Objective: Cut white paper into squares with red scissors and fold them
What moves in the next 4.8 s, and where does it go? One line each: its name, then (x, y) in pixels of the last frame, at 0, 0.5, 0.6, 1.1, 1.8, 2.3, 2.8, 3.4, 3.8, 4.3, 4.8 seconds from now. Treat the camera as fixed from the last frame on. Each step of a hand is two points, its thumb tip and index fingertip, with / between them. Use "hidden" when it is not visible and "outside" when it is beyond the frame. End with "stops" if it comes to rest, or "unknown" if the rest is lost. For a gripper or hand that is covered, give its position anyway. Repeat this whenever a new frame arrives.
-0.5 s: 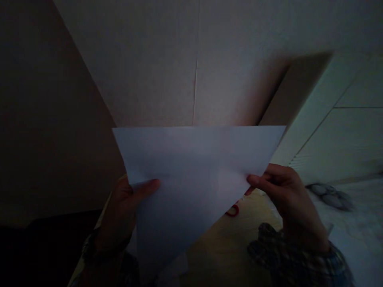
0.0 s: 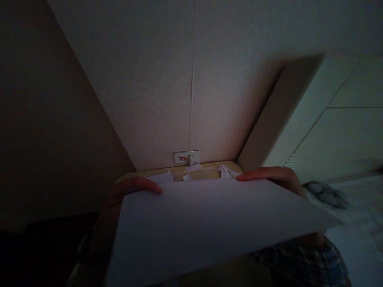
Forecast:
white paper sheet: (203, 225) (218, 242) (219, 242) (219, 254) (232, 233) (224, 226) (226, 240) (222, 242) (220, 236) (216, 223) (223, 234)
left hand: (153, 188)/(153, 190) (159, 196)/(152, 214) (159, 200)/(153, 216) (188, 214)/(193, 180) (227, 223)/(240, 218) (218, 214)/(224, 209) (227, 209)/(235, 208) (222, 208)/(232, 216) (220, 197)/(230, 201) (214, 189)/(225, 191) (227, 192)/(234, 195)
right hand: (255, 184)/(240, 182) (263, 189)/(255, 193) (259, 186)/(256, 192) (286, 216)/(250, 218) (295, 234)/(247, 232) (241, 203)/(239, 200) (241, 199)/(237, 204) (240, 198)/(239, 206) (236, 193)/(237, 196) (240, 184)/(240, 186) (241, 184)/(242, 190)

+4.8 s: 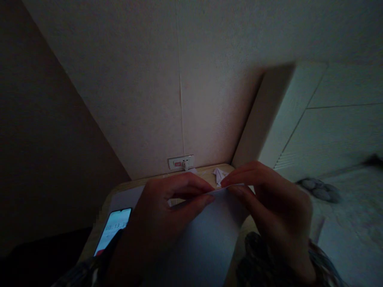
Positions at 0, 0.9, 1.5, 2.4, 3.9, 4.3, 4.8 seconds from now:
white paper sheet: (209, 235) (201, 237) (196, 234) (207, 196) (185, 178) (186, 176) (180, 197)
left hand: (214, 194)/(220, 197) (210, 197)/(216, 204) (205, 192)/(211, 204) (209, 193)/(206, 201) (180, 179)/(186, 175) (179, 180)/(186, 178) (175, 177)/(183, 178)
right hand: (225, 186)/(225, 191) (213, 191)/(218, 198) (216, 191)/(221, 193) (214, 190)/(216, 197) (193, 168)/(193, 179) (196, 169)/(196, 176) (189, 172)/(182, 174)

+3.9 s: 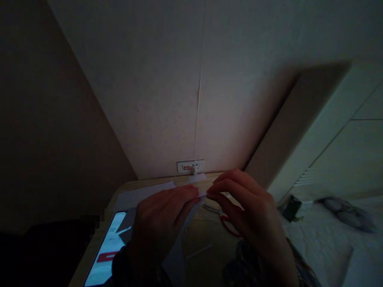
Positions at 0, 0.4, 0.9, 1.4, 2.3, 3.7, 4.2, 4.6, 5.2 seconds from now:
white paper sheet: (200, 197) (202, 195) (194, 223) (185, 166) (191, 195) (198, 219) (200, 229) (198, 230) (198, 225)
left hand: (194, 197)/(201, 194) (193, 197)/(202, 197) (189, 194)/(197, 196) (163, 171)/(158, 176) (171, 184)/(174, 175) (188, 200)/(184, 203) (191, 211)/(193, 213) (187, 209)/(188, 214) (187, 212)/(192, 216)
right hand: (211, 187)/(210, 199) (214, 188)/(214, 198) (207, 193)/(198, 195) (193, 209)/(188, 203) (209, 187)/(207, 190) (213, 198)/(207, 216) (214, 203)/(209, 223) (215, 206)/(215, 229) (212, 204)/(207, 225)

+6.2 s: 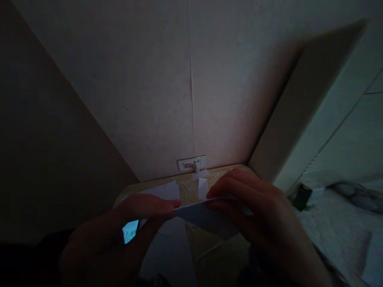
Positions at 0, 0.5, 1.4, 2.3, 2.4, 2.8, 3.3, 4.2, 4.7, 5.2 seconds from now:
white paper sheet: (200, 215) (199, 217) (200, 227) (199, 215) (198, 215) (199, 218) (201, 211) (205, 208) (204, 206) (199, 199)
right hand: (211, 195)/(210, 205) (207, 203)/(207, 216) (208, 202)/(203, 211) (210, 197)/(207, 212) (211, 197)/(207, 212) (209, 204)/(204, 216) (214, 200)/(209, 212) (226, 190)/(227, 195) (227, 193)/(229, 206) (217, 202)/(215, 210)

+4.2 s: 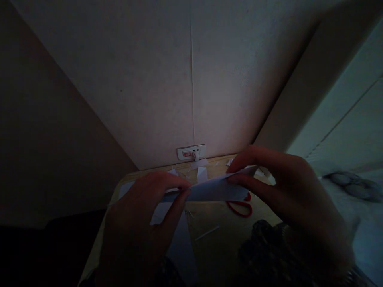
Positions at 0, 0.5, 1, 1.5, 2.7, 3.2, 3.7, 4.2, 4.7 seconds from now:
white paper sheet: (206, 191) (205, 188) (200, 180) (203, 187) (199, 190) (202, 184) (196, 189) (202, 183) (201, 191)
left hand: (180, 187)/(186, 190) (186, 188)/(195, 191) (183, 193)/(200, 200) (184, 186)/(197, 189) (187, 184)/(193, 186) (176, 184)/(184, 188) (183, 183)/(189, 188) (176, 183)/(182, 185) (187, 182)/(196, 183)
right hand: (228, 173)/(230, 177) (230, 175)/(234, 187) (219, 183)/(217, 193) (218, 176)/(215, 193) (204, 177)/(202, 187) (234, 164)/(230, 169) (202, 178)/(201, 186) (232, 163)/(226, 166) (214, 176)/(210, 187)

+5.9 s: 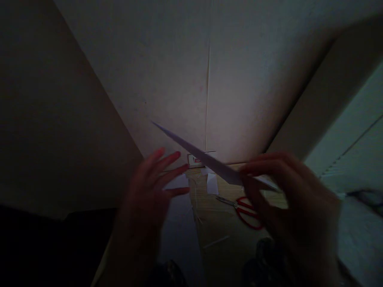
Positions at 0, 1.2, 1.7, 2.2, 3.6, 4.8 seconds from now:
white paper sheet: (212, 164) (202, 188) (207, 197) (209, 201) (225, 196) (219, 208)
right hand: (246, 172)/(241, 177) (232, 174)/(235, 181) (224, 181)/(229, 189) (231, 188)/(235, 195) (294, 167)/(302, 178) (239, 191)/(244, 201)

